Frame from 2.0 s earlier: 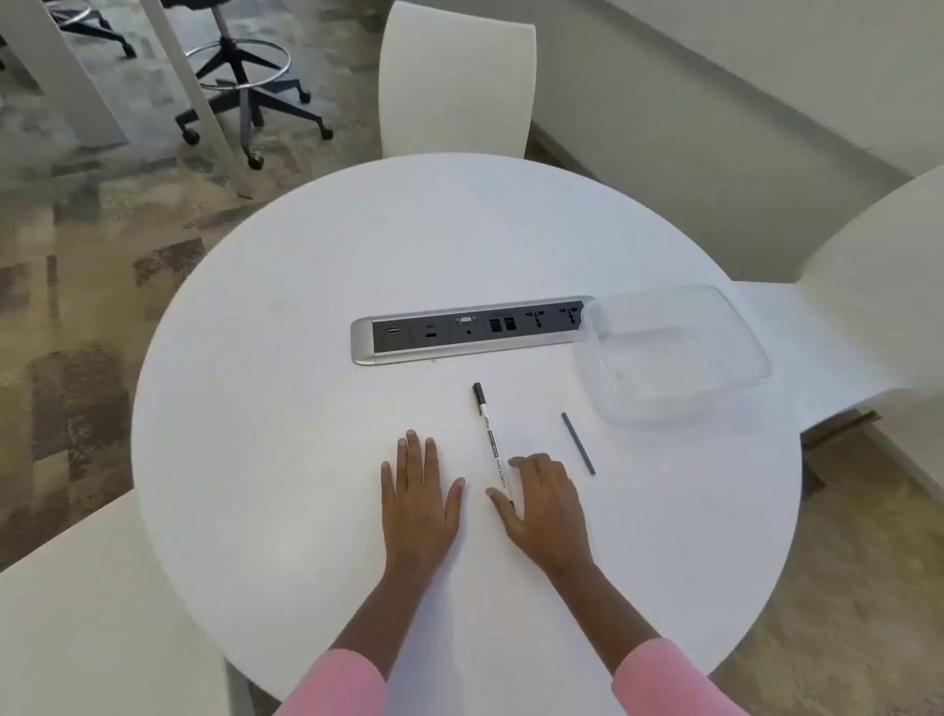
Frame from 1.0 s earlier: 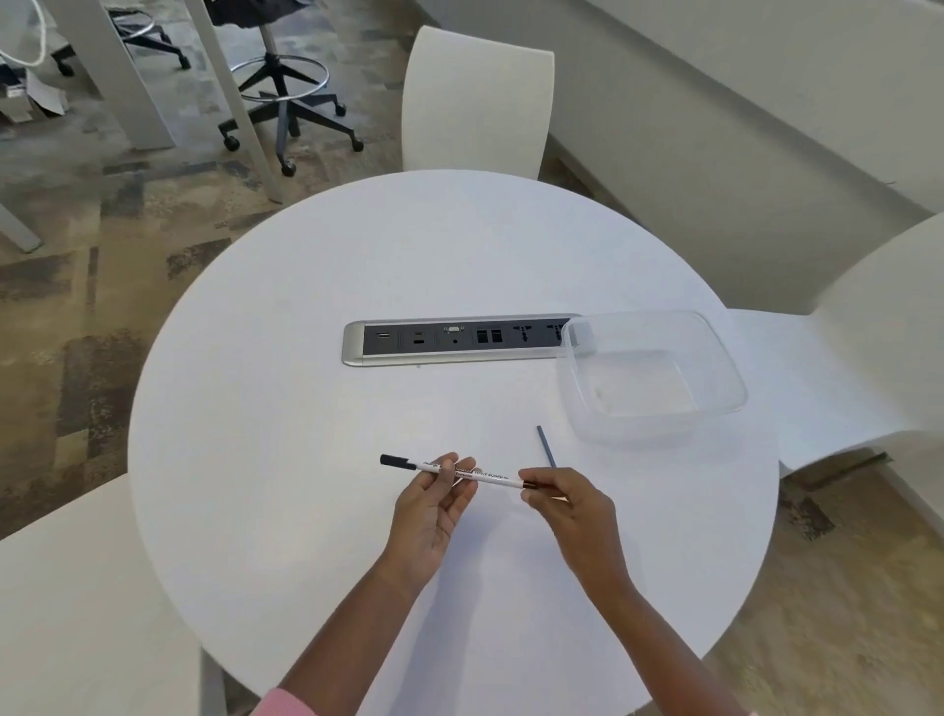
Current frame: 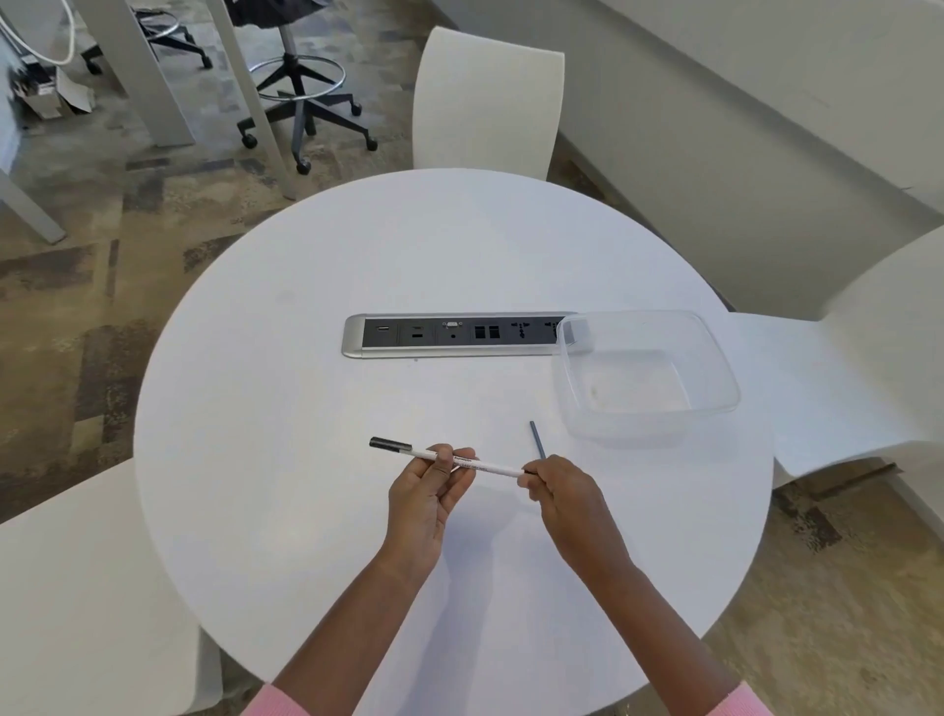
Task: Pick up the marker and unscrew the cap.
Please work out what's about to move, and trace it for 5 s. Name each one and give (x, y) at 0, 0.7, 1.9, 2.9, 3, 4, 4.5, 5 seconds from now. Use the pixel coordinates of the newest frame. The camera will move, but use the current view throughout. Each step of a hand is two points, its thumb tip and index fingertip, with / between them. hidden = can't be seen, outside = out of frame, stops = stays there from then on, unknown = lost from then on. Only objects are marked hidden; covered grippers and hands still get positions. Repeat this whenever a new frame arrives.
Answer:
right hand: (530, 476)/(519, 484) (530, 483)/(523, 489) (543, 482)/(523, 473) (529, 487)/(516, 496) (525, 485)/(517, 494) (521, 478)/(525, 514) stops

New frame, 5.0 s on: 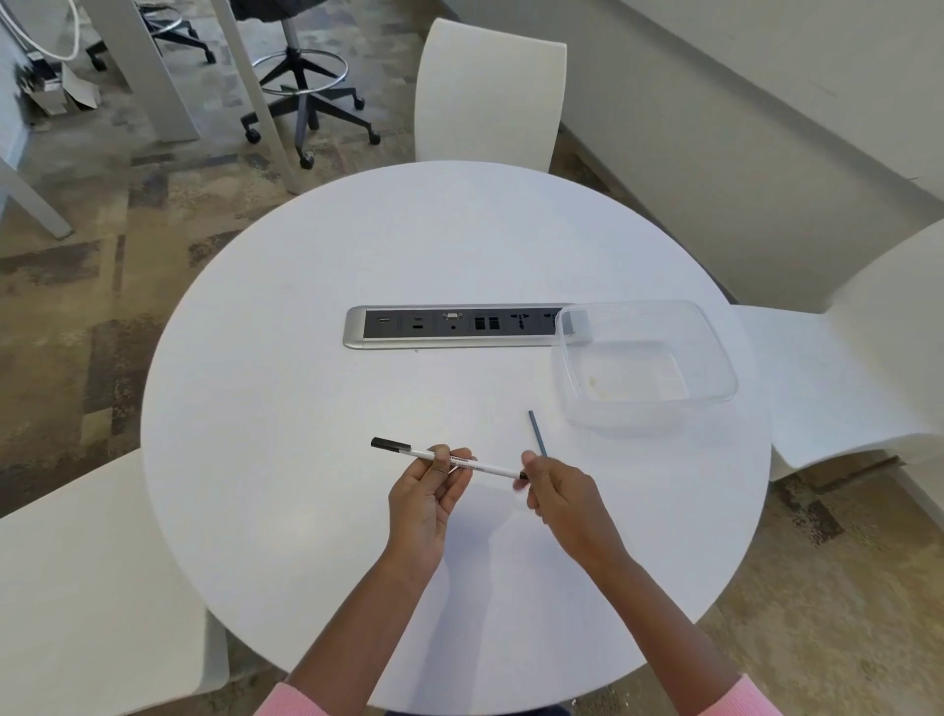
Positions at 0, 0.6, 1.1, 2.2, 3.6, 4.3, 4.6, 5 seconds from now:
white marker barrel with black cap: (445, 459) (443, 455) (430, 444) (427, 435) (425, 447) stops
short black end cap: (522, 475) (524, 471) (510, 467) hidden (509, 452) stops
left hand: (445, 449)/(453, 450) (443, 448)/(450, 447) (462, 441)/(475, 433) (466, 438)/(474, 438) stops
right hand: (522, 456)/(516, 497) (520, 475)/(512, 474) (506, 462)/(506, 473) (497, 463)/(502, 477) (507, 456)/(499, 450) (507, 461)/(500, 443) (501, 458)/(501, 437) (515, 446)/(504, 446)

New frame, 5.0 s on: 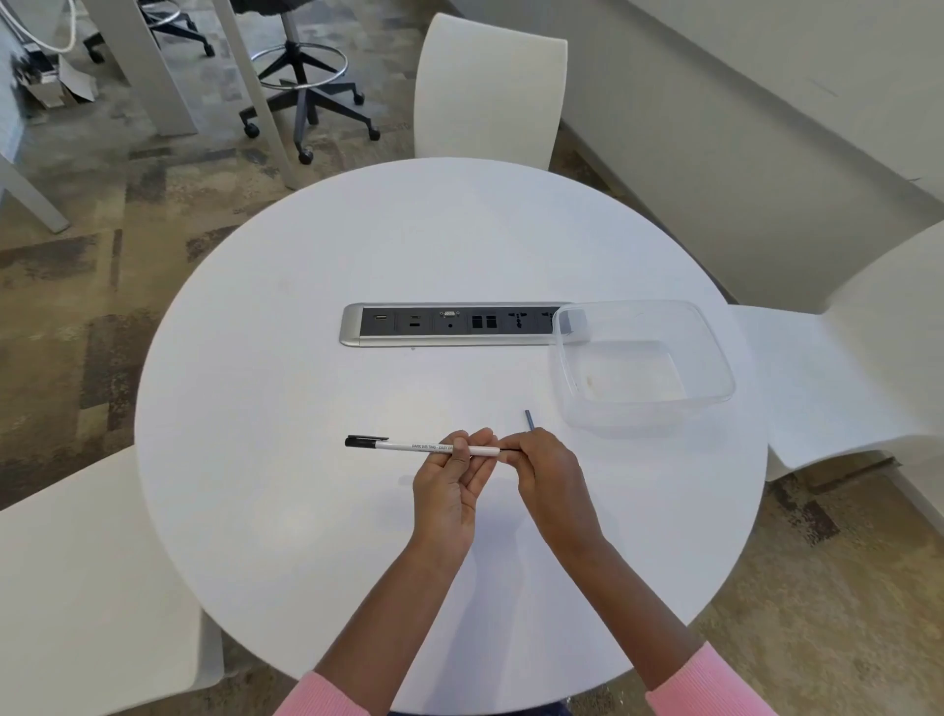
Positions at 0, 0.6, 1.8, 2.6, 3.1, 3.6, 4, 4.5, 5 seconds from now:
white marker barrel with black cap: (423, 446) (443, 432) (429, 427) (423, 410) (424, 416) (434, 417) (426, 417) (435, 420) (392, 408)
short black end cap: (509, 450) (519, 468) hidden (496, 443) (499, 448) (503, 454) (494, 447) (501, 451) (508, 455)
left hand: (466, 438)/(473, 435) (478, 438)/(487, 439) (462, 433)/(470, 432) (457, 415)/(465, 413) (457, 419)/(466, 419) (467, 424)/(476, 424) (460, 425)/(469, 419) (462, 426)/(472, 427) (423, 412)/(429, 409)
right hand: (510, 446)/(499, 446) (515, 460)/(513, 478) (496, 459)/(508, 482) (485, 458)/(494, 445) (494, 443)/(501, 472) (500, 445)/(506, 469) (490, 456)/(501, 464) (493, 454)/(501, 468) (522, 461)/(515, 492)

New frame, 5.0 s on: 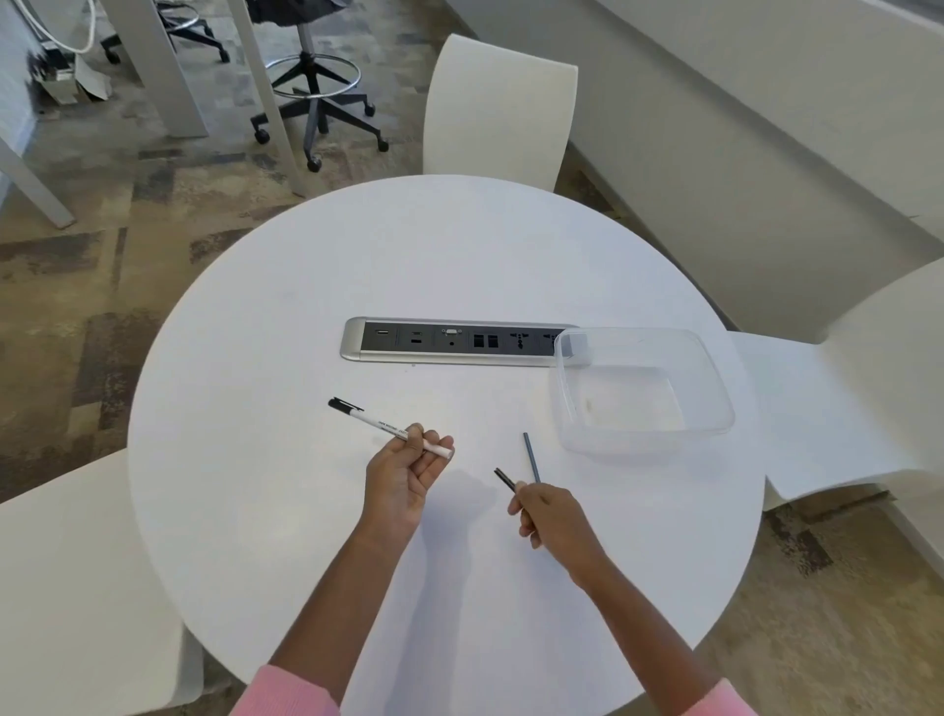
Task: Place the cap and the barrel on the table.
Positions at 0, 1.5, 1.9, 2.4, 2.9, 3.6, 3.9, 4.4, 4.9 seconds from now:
white marker barrel with black cap: (391, 428) (478, 431) (498, 462) (480, 483) (484, 476) (518, 448) (524, 432) (514, 413) (443, 462)
short black end cap: (506, 480) hidden hidden (511, 486) hidden hidden hidden hidden (517, 462)
dark ink cartridge: hidden hidden hidden hidden hidden (461, 471) (454, 465) (504, 506) (504, 506)
left hand: (422, 434)/(429, 431) (466, 463)/(481, 463) (421, 486)/(406, 473) (413, 502)/(405, 470) (412, 501)/(406, 470) (413, 490)/(404, 463) (414, 492)/(405, 451) (413, 480)/(405, 447) (412, 481)/(406, 444)
right hand: (520, 487)/(511, 519) (467, 493)/(460, 485) (469, 474)/(465, 473) (457, 492)/(453, 491) (463, 485)/(461, 481) (481, 456)/(470, 457) (482, 440)/(472, 444) (480, 432)/(474, 437) (430, 492)/(447, 476)

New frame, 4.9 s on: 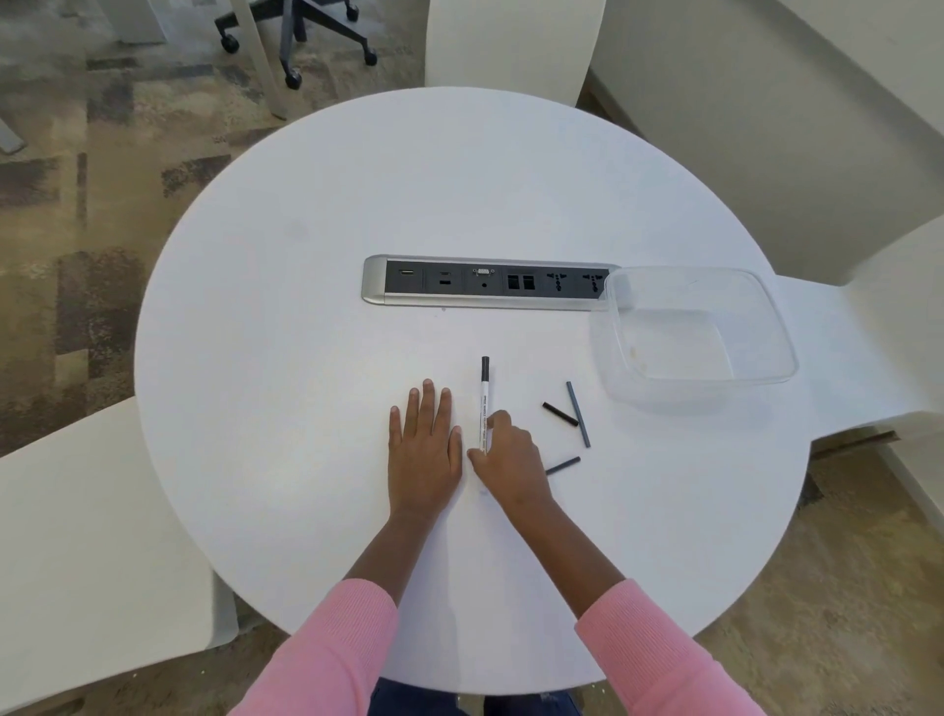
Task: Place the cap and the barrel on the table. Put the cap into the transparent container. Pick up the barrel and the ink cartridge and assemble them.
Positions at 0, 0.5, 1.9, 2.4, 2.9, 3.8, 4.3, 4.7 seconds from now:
dark ink cartridge: (561, 466) (561, 466) (666, 327) (653, 351) (665, 354) stops
left hand: (450, 433)/(441, 394) (448, 434)/(440, 395) (455, 431)/(441, 403) (459, 433)/(440, 408) (454, 433)/(440, 398) (450, 433)/(440, 395) (473, 417)/(477, 424) (484, 409)/(497, 412)
right hand: (474, 445)/(489, 428) (490, 442)/(497, 429) (672, 328)/(668, 323) (665, 348)/(658, 349) (684, 306)/(674, 303) (473, 442)/(488, 426) (486, 431)/(493, 418) (544, 419)/(538, 424)

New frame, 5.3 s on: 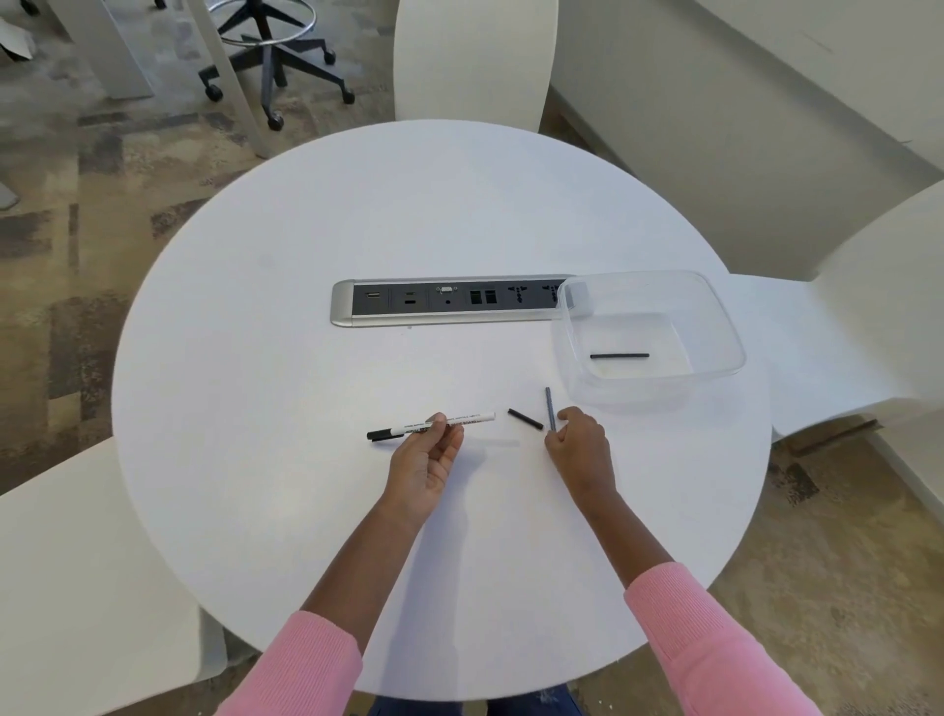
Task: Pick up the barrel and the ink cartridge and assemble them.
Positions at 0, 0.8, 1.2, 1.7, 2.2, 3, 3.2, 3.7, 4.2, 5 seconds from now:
white marker barrel with black cap: (431, 427) (446, 424) (449, 424) (438, 422) (423, 427) (424, 431) (421, 431) (428, 428) (428, 427) (410, 419)
short black end cap: (525, 419) (525, 419) (525, 419) (525, 419) (523, 419) (502, 406) (499, 409) (504, 414) (508, 419) hidden
blue-grey ink cartridge: (550, 412) (546, 384) (517, 394) hidden hidden hidden hidden hidden hidden hidden
left hand: (447, 421)/(443, 420) (460, 419)/(459, 416) (461, 418)/(460, 414) (449, 413)/(447, 412) (436, 418)/(434, 416) (437, 425)/(435, 421) (437, 426)/(435, 423) (447, 422)/(449, 422) (442, 420)/(446, 419) (465, 416)/(471, 414)
right hand: (557, 434)/(561, 422) (522, 395)/(515, 389) (502, 405)/(508, 380) (536, 412)/(510, 386) (537, 423)/(534, 422) (517, 411)/(509, 403) (514, 413)/(505, 405) (504, 421)/(492, 424) (514, 421)/(503, 415) (496, 418)/(487, 446)

